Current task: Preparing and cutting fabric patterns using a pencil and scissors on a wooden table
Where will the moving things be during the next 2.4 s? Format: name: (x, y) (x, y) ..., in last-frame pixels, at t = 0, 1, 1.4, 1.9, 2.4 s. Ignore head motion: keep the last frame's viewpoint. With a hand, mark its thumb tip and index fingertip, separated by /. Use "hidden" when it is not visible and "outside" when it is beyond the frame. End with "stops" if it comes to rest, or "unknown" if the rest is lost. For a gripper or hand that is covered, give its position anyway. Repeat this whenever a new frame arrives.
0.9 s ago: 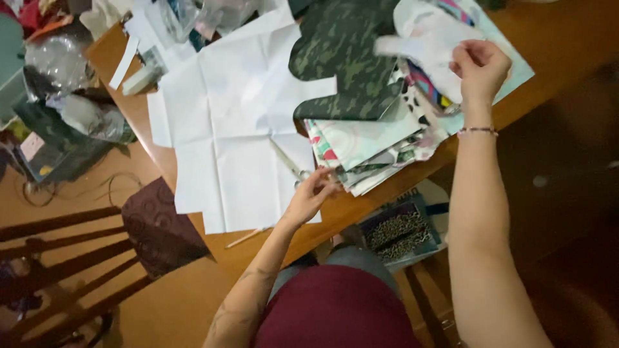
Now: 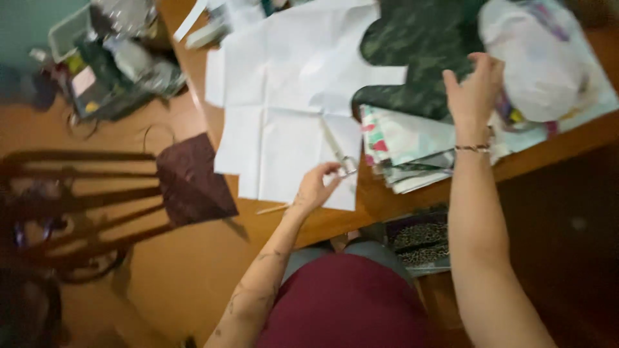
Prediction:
metal scissors: (338, 152) (325, 156) (415, 113) (394, 137) (394, 137)
large white creased pattern sheet: (288, 102) (288, 102) (292, 117) (284, 153) (257, 176)
wooden pencil: (275, 209) (280, 229) (274, 227) stops
left hand: (337, 179)/(337, 167) (280, 221)/(276, 212) (257, 179)/(263, 172) (155, 215)/(182, 224) (190, 240)/(182, 229)
right hand: (443, 76)/(467, 61) (341, 160)/(347, 154) (427, 114)/(433, 109) (381, 130)/(378, 131) (272, 121)/(283, 121)

